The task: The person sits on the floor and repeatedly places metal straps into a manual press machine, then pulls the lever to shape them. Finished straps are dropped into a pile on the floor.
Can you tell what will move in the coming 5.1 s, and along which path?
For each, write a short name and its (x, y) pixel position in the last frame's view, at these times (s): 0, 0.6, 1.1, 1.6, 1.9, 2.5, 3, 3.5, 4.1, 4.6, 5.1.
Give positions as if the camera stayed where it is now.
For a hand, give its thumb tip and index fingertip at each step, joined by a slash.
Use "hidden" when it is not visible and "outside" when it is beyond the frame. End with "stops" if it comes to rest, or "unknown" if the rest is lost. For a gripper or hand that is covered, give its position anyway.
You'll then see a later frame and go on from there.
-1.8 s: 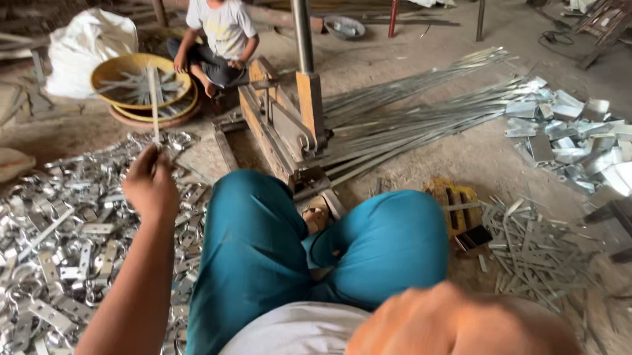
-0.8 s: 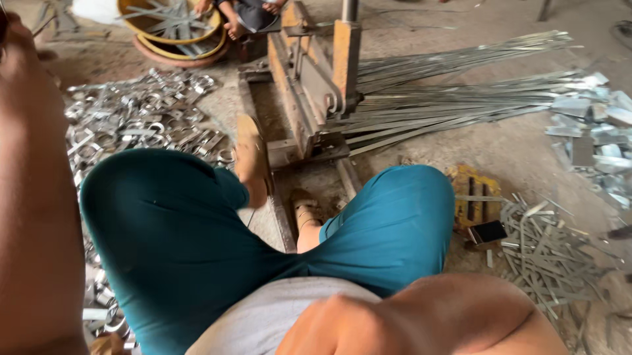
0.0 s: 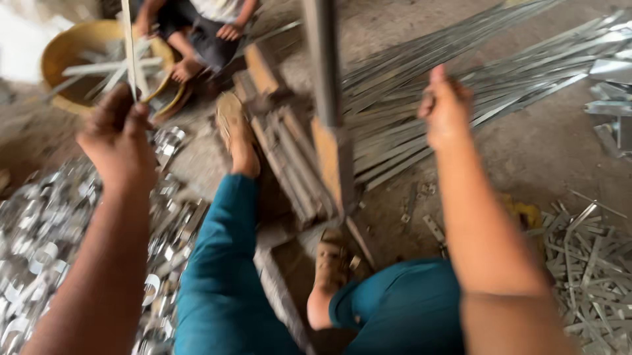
short metal template strap with a hole: (129, 49) (178, 80) (206, 133) hidden hidden hidden (219, 146) (181, 142) (187, 148) (250, 166) (270, 177)
long flat metal strip: hidden hidden hidden hidden hidden (465, 123) (462, 106) (447, 105) (447, 104) (413, 123) (415, 121)
left hand: (139, 104)/(129, 86) (186, 118)/(182, 107) (206, 160)/(200, 156) (213, 163)/(208, 163) (213, 162)/(207, 163) (207, 165)/(201, 169) (212, 162)/(206, 159) (183, 171)/(175, 169) (170, 182)/(162, 171) (211, 180)/(221, 173) (242, 186)/(244, 187)
right hand: (439, 69)/(436, 93) (390, 98)/(390, 103) (368, 147)/(377, 147) (355, 150)/(359, 152) (345, 159)/(350, 163) (354, 158)/(379, 159) (375, 140)/(372, 146) (332, 172)/(331, 178) (348, 162)/(347, 167) (328, 162)/(328, 166) (327, 151)/(328, 154)

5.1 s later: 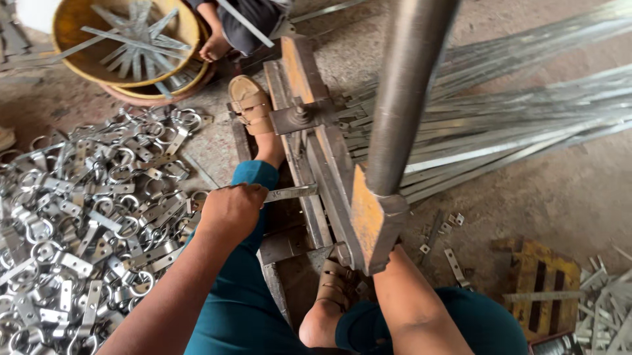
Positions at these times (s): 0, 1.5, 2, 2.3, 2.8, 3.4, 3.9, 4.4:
short metal template strap with a hole: (288, 193) (273, 174) (274, 171) (275, 169) (271, 170) (275, 174) (272, 181) (167, 195)
long flat metal strip: (464, 156) (420, 147) (516, 201) (516, 201) (516, 201) (516, 201) (516, 201) hidden
steel press lever with yellow base: (408, 89) (408, 89) (421, 92) (467, 98) outside outside outside (418, 62)
short plain metal strap: hidden hidden hidden hidden hidden hidden (283, 168) (193, 183)
left hand: (255, 200)/(257, 200) (250, 182)/(251, 175) (251, 178)/(253, 171) (254, 175)/(255, 167) (253, 174)/(254, 167) (253, 182)/(258, 177) (252, 196)/(251, 187) (178, 213)/(178, 216)
right hand: (355, 169)/(355, 172) (338, 177)/(342, 177) (420, 90)/(436, 72) (416, 112)/(439, 97) (508, 328)/(525, 324) outside (508, 351)/(526, 347) (389, 71)/(414, 64)

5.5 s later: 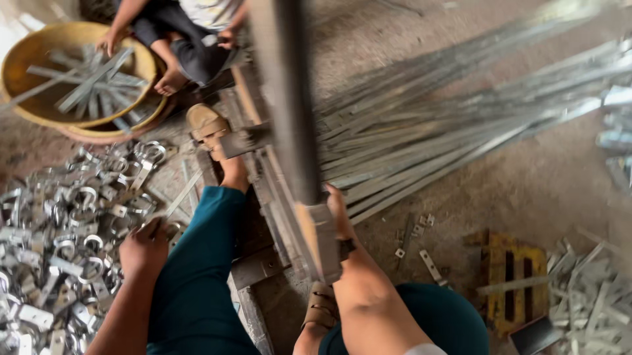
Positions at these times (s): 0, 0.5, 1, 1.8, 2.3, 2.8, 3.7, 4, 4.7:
short metal template strap with a hole: (182, 196) (192, 198) (226, 217) (230, 225) (232, 213) (233, 197) (234, 190) (234, 188) (233, 201)
long flat metal strip: (464, 138) (449, 154) (425, 170) (417, 173) (422, 163) (414, 150) (446, 162) stops
steel press lever with yellow base: (288, 94) (288, 94) (288, 94) (288, 94) (288, 94) (288, 94) (282, 113) (307, 110) outside
left hand: (166, 222)/(162, 215) (175, 227)/(170, 215) (180, 231)/(185, 215) (199, 241)/(201, 228) (205, 226)/(204, 218) (214, 205)/(213, 197) (217, 198)/(215, 189) (217, 196)/(216, 187) (216, 216)/(215, 210)
right hand: (330, 174)/(314, 180) (334, 175)/(325, 178) (311, 181)/(306, 187) (296, 199)/(292, 202) (297, 192)/(294, 192) (308, 181)/(302, 179) (307, 193)/(296, 158) (309, 212)/(313, 185) (374, 330)/(377, 327)

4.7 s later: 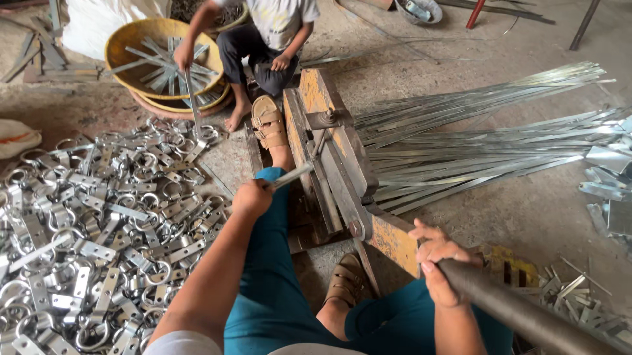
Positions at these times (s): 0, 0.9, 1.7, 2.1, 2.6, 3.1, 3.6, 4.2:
short metal template strap with a hole: (290, 177) (202, 157) (255, 176) (246, 169) (234, 159) (273, 182) (282, 195) (287, 188)
long flat metal strip: (484, 163) hidden hidden (469, 174) (441, 181) (432, 177) (436, 177) (442, 172)
steel press lever with yellow base: (528, 318) (428, 84) (424, 71) stops
short plain metal strap: (291, 178) (211, 175) (220, 163) stops
left hand: (275, 186)/(273, 182) (208, 167)/(208, 172) (242, 188)/(240, 184) (240, 193)/(233, 188) (223, 179)/(219, 172) (245, 183)/(245, 178) (257, 200)/(257, 194) (265, 191)/(263, 186)
right hand: (425, 262)/(429, 259) (394, 140)/(400, 142) (442, 138)/(416, 106) (386, 195)/(377, 204) (377, 180)/(375, 185) (349, 176)/(338, 182) (346, 175)/(343, 181) (346, 180)/(342, 188)

